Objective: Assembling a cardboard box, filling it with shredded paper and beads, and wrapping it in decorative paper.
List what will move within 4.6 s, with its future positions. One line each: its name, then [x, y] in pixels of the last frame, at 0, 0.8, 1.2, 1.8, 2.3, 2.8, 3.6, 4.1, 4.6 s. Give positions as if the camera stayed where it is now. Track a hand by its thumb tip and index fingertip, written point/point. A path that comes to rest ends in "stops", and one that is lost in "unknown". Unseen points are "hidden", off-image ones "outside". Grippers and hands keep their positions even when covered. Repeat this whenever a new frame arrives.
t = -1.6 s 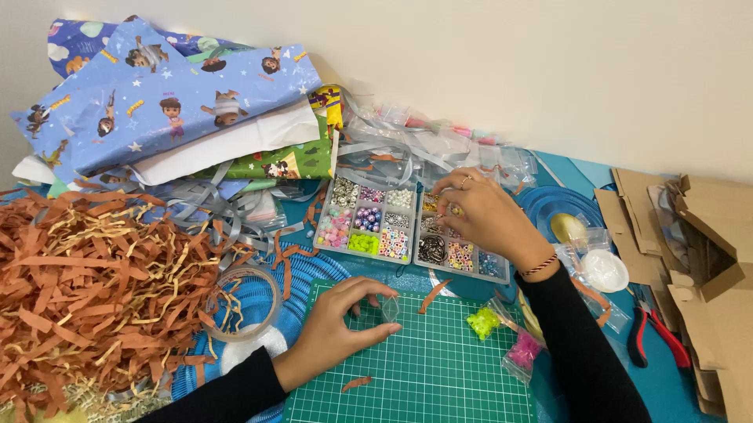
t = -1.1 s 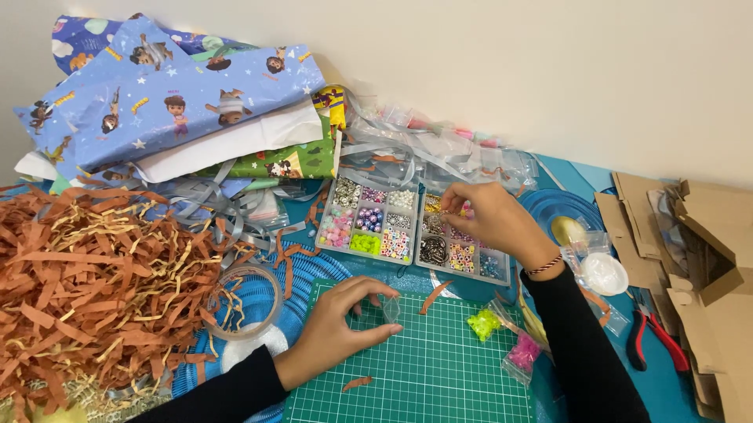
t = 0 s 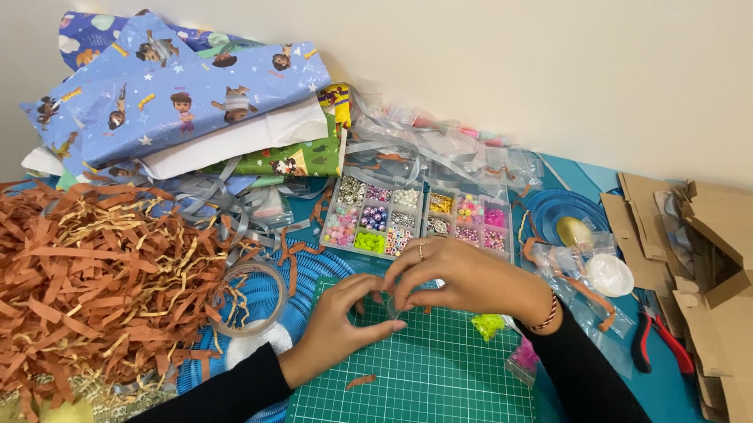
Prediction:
left hand: [404, 324]/[398, 291] [404, 324]/[399, 296] [400, 326]/[401, 297] [403, 326]/[403, 298] [404, 327]/[400, 297] [401, 326]/[401, 294] [406, 333]/[401, 305] [409, 341]/[403, 296] [407, 339]/[396, 284]
right hand: [400, 307]/[397, 312] [399, 306]/[391, 312] [452, 203]/[442, 201] [440, 216]/[438, 214] [403, 313]/[395, 303] [457, 192]/[448, 187] [451, 185]/[451, 185] [418, 296]/[411, 302] [401, 320]/[400, 320]

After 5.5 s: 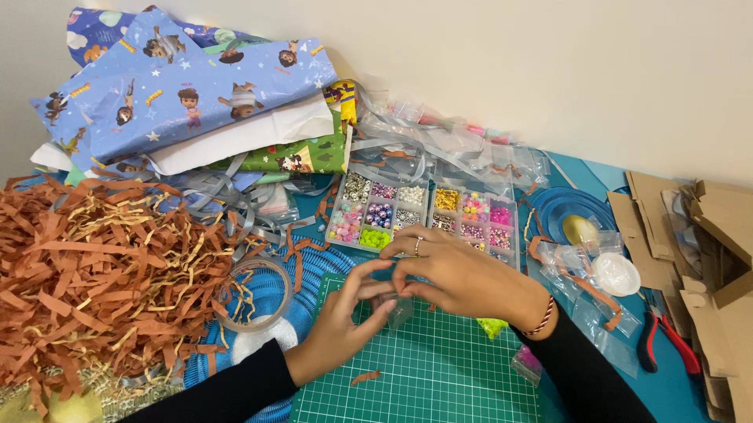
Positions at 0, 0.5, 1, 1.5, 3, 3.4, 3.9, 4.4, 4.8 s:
small clear bag of silver beads: hidden hidden hidden hidden [422, 327] [427, 340] [439, 341] stops
left hand: [394, 306]/[391, 264] [398, 302]/[399, 301] [395, 300]/[408, 303] [397, 315]/[415, 315] [409, 321]/[437, 302] [411, 334]/[425, 326] [411, 359]/[430, 356] [406, 356]/[431, 352] [404, 347]/[427, 340]
right hand: [404, 292]/[406, 293] [406, 287]/[408, 287] [402, 302]/[409, 304] [428, 306]/[432, 309] [451, 379]/[420, 356] [467, 349]/[450, 317] [470, 350]/[437, 322] [454, 352]/[424, 325] [583, 261]/[573, 243]

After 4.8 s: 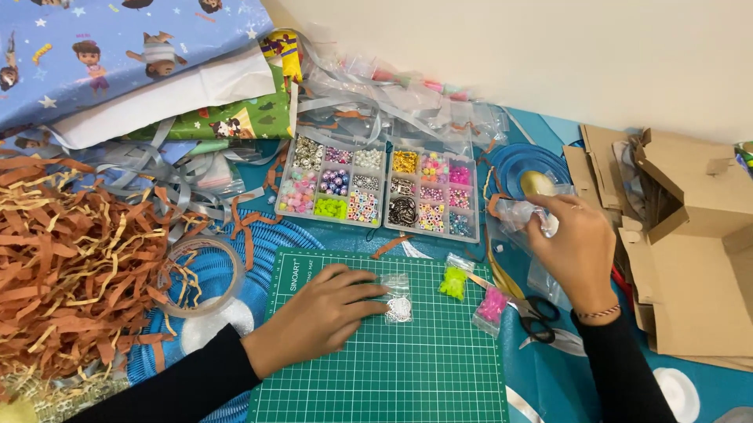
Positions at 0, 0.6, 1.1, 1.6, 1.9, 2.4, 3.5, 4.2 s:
small clear bag of silver beads: [399, 308] [408, 323] [408, 322] [408, 321] [406, 322] stops
small clear bag for purple-blue beads: [521, 216] [524, 211] [377, 328] [359, 312] [362, 322] [364, 333] [312, 249] [313, 245]
left hand: [364, 317]/[387, 308] [382, 338]/[399, 310] [376, 362]/[396, 313] [375, 332]/[372, 302] [368, 330]/[372, 308] [371, 350]/[384, 311] [331, 258]/[330, 228] [329, 252]/[327, 223]
right hand: [538, 217]/[529, 200] [533, 208]/[534, 202] [393, 328]/[380, 329] [406, 326]/[396, 305] [386, 356]/[369, 345] [378, 395]/[358, 364] [331, 186]/[321, 175] [330, 179]/[323, 180]

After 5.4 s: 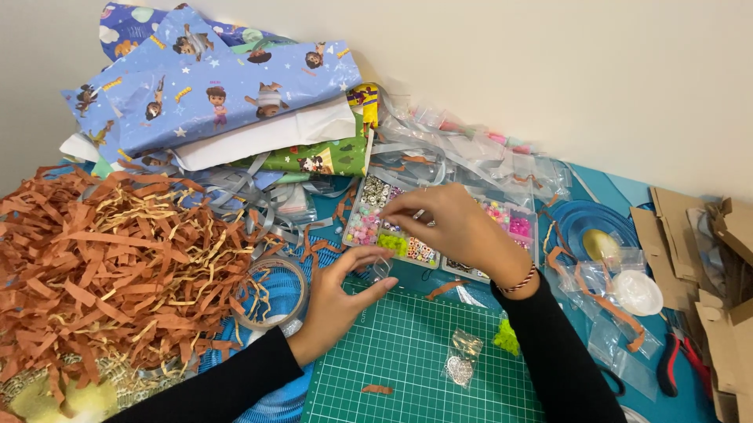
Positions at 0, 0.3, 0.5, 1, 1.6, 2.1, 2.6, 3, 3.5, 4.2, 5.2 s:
right hand: [390, 220]/[383, 218] [390, 226]/[385, 228] [387, 229]/[385, 228] [400, 221]/[396, 215] [409, 215]/[407, 212] [385, 231]/[388, 221] [379, 251]/[379, 246] [397, 216]/[394, 216] [395, 218]/[398, 218] [386, 222]/[387, 222] [392, 208]/[393, 214]

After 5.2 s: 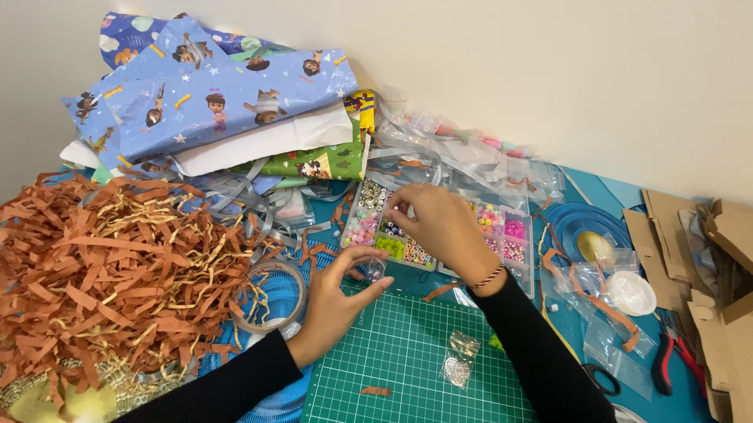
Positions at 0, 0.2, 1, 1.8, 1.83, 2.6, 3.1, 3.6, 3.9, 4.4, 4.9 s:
small clear bag for purple-blue beads: [373, 270] [373, 269] [373, 268] [375, 294] [376, 294] [380, 280] [391, 292] [389, 293] [388, 303] [392, 298] [395, 295]
left hand: [389, 279]/[385, 255] [389, 279]/[383, 255] [386, 273]/[385, 253] [377, 273]/[378, 241] [375, 272]/[377, 242] [393, 282]/[400, 285] [384, 280]/[409, 287] [401, 293]/[409, 297] [396, 291]/[408, 310] [402, 301]/[406, 311] [391, 282]/[417, 294]
right hand: [389, 211]/[390, 217] [384, 239]/[384, 243] [383, 240]/[383, 244] [383, 279]/[394, 282] [384, 276]/[394, 280] [393, 276]/[401, 285] [404, 272]/[408, 278] [403, 285]/[405, 294] [396, 288]/[402, 298] [402, 290]/[401, 301] [413, 270]/[415, 282]

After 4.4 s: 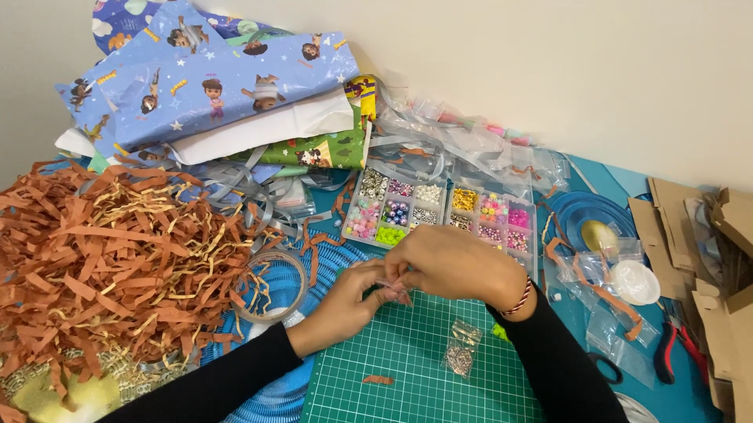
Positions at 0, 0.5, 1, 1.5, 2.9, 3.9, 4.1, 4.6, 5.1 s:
small clear bag for purple-blue beads: [393, 288] [396, 285] [398, 278] [396, 277] [390, 271] [393, 298] [392, 298] [387, 288] [388, 300]
left hand: [403, 291]/[407, 301] [392, 272]/[418, 284] [398, 279]/[406, 286] [406, 295]/[410, 263] [406, 290]/[406, 286] [399, 284]/[402, 297] [402, 283]/[407, 291] [393, 280]/[391, 296] [398, 283]/[399, 299]
right hand: [403, 280]/[402, 291] [414, 260]/[417, 272] [411, 267]/[414, 281] [417, 258]/[415, 265] [408, 258]/[409, 262] [404, 283]/[410, 287] [403, 284]/[409, 289] [399, 293]/[411, 304] [399, 298]/[406, 307]

